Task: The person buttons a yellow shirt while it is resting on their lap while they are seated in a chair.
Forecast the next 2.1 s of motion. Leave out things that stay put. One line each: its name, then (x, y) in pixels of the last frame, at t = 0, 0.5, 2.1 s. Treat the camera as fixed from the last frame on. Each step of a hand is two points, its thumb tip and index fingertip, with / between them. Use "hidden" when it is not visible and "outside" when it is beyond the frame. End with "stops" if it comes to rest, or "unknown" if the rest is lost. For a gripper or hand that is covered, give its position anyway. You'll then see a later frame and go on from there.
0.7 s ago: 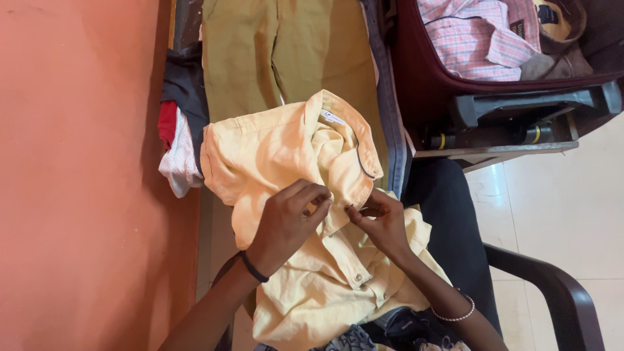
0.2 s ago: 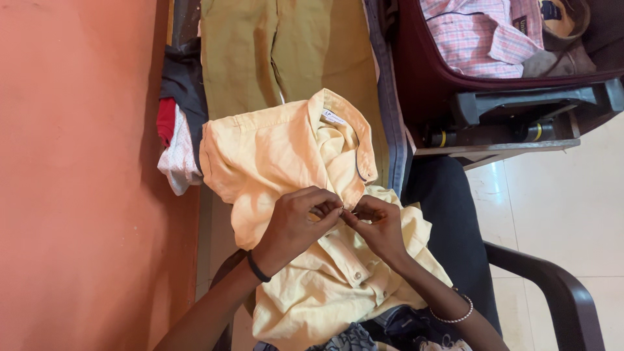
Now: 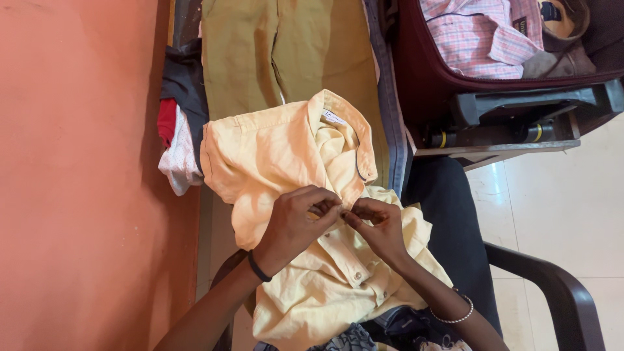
yellow shirt: (314, 222) (315, 224) (350, 245)
left hand: (337, 211)/(336, 203) (339, 210)/(340, 201) (363, 225)/(310, 120)
right hand: (347, 216)/(349, 216) (349, 211)/(348, 207) (430, 222)/(487, 150)

